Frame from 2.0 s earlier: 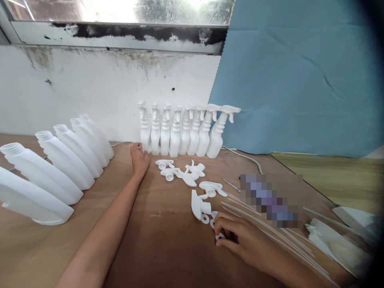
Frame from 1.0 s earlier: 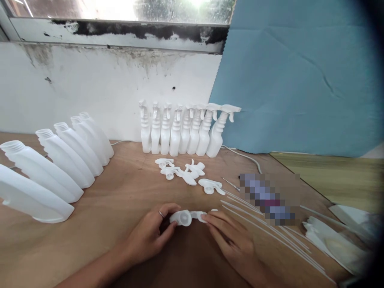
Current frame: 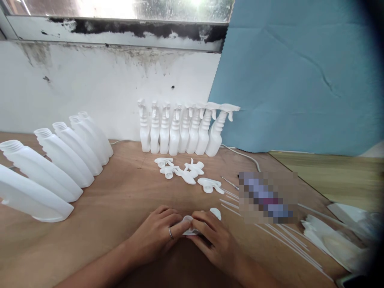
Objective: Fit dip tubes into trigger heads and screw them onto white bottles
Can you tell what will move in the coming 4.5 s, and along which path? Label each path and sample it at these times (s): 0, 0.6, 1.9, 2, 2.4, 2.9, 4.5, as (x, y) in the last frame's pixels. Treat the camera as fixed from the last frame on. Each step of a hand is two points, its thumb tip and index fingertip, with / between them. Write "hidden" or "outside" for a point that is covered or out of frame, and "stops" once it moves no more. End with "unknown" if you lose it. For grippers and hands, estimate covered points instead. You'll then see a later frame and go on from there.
left hand: (184, 235)/(191, 228) (184, 235)/(191, 228) (179, 231)/(187, 224) (180, 230)/(186, 220) (179, 230)/(186, 216) (180, 229)/(187, 214) (179, 230)/(186, 222)
right hand: (193, 231)/(187, 223) (194, 232)/(187, 226) (232, 201)/(229, 204) (233, 202)/(231, 205) (248, 192)/(243, 186) (276, 178)/(273, 175) (184, 216)/(190, 229)

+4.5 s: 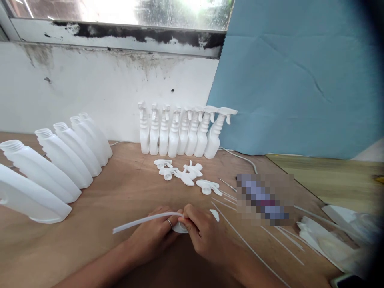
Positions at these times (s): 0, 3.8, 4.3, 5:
white trigger spray head: (180, 227) (200, 223) (229, 205) (279, 191)
white plastic bottle: (29, 198) (29, 198) (102, 189) (154, 182)
translucent dip tube: (146, 219) (180, 192) (168, 180) (222, 176)
left hand: (178, 231)/(185, 224) (157, 232)/(159, 206) unknown
right hand: (183, 217)/(188, 229) (198, 228)/(195, 226) (230, 210)/(224, 208) (274, 194)/(278, 198)

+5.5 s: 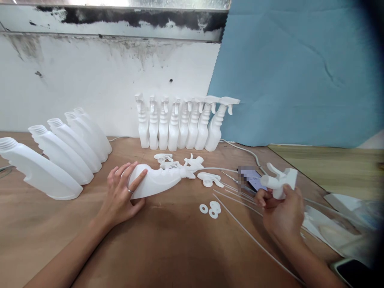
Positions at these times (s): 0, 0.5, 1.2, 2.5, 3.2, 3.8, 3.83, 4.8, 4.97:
white trigger spray head: (282, 181) (286, 182) (227, 204) (226, 205) (228, 206) (228, 208) (229, 208) (238, 209) (241, 209)
white plastic bottle: (155, 181) (155, 181) (170, 207) (173, 209) (174, 210) (175, 211) (175, 211) (177, 214) (180, 216)
left hand: (142, 192)/(147, 171) (143, 192)/(148, 172) (154, 214)/(168, 195) (156, 218)/(170, 197) (156, 219)/(170, 198) (156, 219)/(171, 198) (156, 219)/(171, 198) (160, 224)/(171, 198) (164, 227)/(174, 200)
right hand: (276, 186)/(280, 187) (282, 185)/(287, 188) (220, 212)/(218, 193) (213, 211)/(215, 195) (213, 212)/(218, 196) (215, 204)/(216, 198) (215, 206)/(217, 197) (225, 230)/(215, 188) (219, 216)/(210, 195)

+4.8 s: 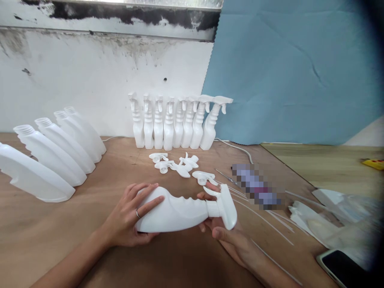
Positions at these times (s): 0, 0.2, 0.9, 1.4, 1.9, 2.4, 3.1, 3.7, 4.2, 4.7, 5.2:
white trigger spray head: (225, 206) (228, 207) (231, 209) hidden (129, 128) (108, 101) (122, 98) stops
white trigger spray head: (163, 166) (163, 166) (163, 166) (163, 166) (163, 166) (163, 166) (163, 166) (174, 201) (176, 210) (178, 215) (178, 216)
white plastic bottle: (169, 213) (171, 215) (169, 215) (172, 211) (133, 160) (121, 131) (129, 131) stops
small white ring gasket: hidden hidden hidden hidden (198, 207) (197, 205) (196, 209) (194, 213) (177, 208) stops
left hand: (154, 223)/(164, 198) (158, 227)/(167, 199) (152, 204)/(156, 187) (146, 205)/(154, 185) (131, 175)/(120, 163) (127, 145)/(116, 141) (136, 149)/(135, 143) (170, 207)/(175, 193) (175, 217)/(180, 199) (178, 222)/(182, 215) (178, 225)/(183, 216)
right hand: (216, 227)/(208, 187) (211, 214)/(204, 193) (212, 213)/(207, 213) (217, 214)/(206, 194) (210, 208)/(206, 190) (201, 216)/(191, 211) (202, 216)/(191, 214) (201, 217)/(193, 213) (188, 216)/(176, 208) (184, 217)/(175, 211) (186, 218)/(176, 214)

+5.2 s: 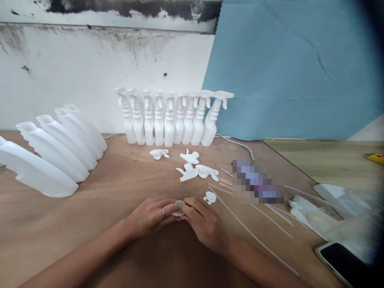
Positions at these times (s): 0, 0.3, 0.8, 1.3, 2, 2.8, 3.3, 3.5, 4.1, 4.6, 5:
white trigger spray head: (178, 210) (182, 207) (178, 205) (178, 204) (183, 213) (182, 216) (183, 211) (186, 206) (216, 194) (245, 183) (255, 189)
white plastic bottle: (129, 128) (129, 128) (129, 128) (129, 128) (129, 128) (129, 128) (129, 128) (129, 128) (143, 173) stops
white plastic bottle: (40, 169) (40, 169) (40, 169) (40, 169) (40, 169) (40, 169) (40, 169) (88, 171) (143, 173) hidden hidden
translucent dip tube: (252, 234) (252, 234) (249, 226) (246, 220) (231, 182) (228, 199) (218, 183) (223, 160) (227, 137) (216, 157) (201, 174)
left hand: (179, 219)/(184, 210) (176, 213)/(177, 207) (170, 209)/(177, 204) (173, 211)/(180, 196) (183, 223)/(192, 208) (168, 207)/(172, 192) unknown
right hand: (187, 212)/(177, 208) (198, 207)/(188, 194) (214, 189)/(206, 182) (219, 177)/(213, 177) (190, 203)/(188, 211) (187, 216)/(186, 219) (189, 219)/(180, 211) (190, 213)/(185, 200) (215, 196)/(220, 184) (244, 180)/(240, 180) (258, 186)/(244, 178)

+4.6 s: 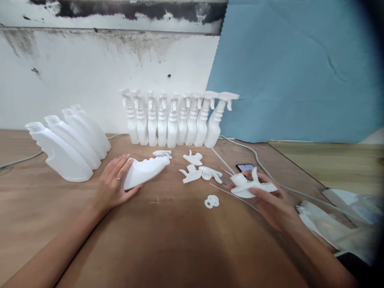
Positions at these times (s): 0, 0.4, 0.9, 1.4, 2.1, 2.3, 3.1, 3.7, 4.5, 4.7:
white trigger spray head: (251, 186) (262, 193) (268, 191) (231, 194) (217, 202) (217, 202) (219, 204) (225, 209) (172, 139) (147, 113)
white plastic bottle: (143, 172) (145, 173) (143, 173) (161, 192) (170, 204) (170, 204) (171, 205) (173, 209) (139, 161) (128, 150)
translucent dip tube: (221, 159) (205, 176) (208, 179) (204, 190) hidden hidden hidden hidden hidden hidden
left hand: (140, 181)/(135, 160) (141, 182)/(138, 161) (141, 182)/(136, 160) (157, 203)/(158, 177) (167, 215)/(171, 189) (167, 216)/(172, 190) (169, 219)/(171, 191) (171, 223)/(174, 192) (134, 168)/(125, 152) (127, 158)/(113, 148)
right hand: (250, 184)/(245, 183) (264, 190)/(249, 181) (273, 189)/(260, 176) (233, 193)/(227, 185) (207, 205)/(210, 197) (208, 204)/(212, 196) (206, 203)/(207, 197) (208, 222)/(206, 199) (209, 203)/(210, 184) (211, 202)/(204, 200)

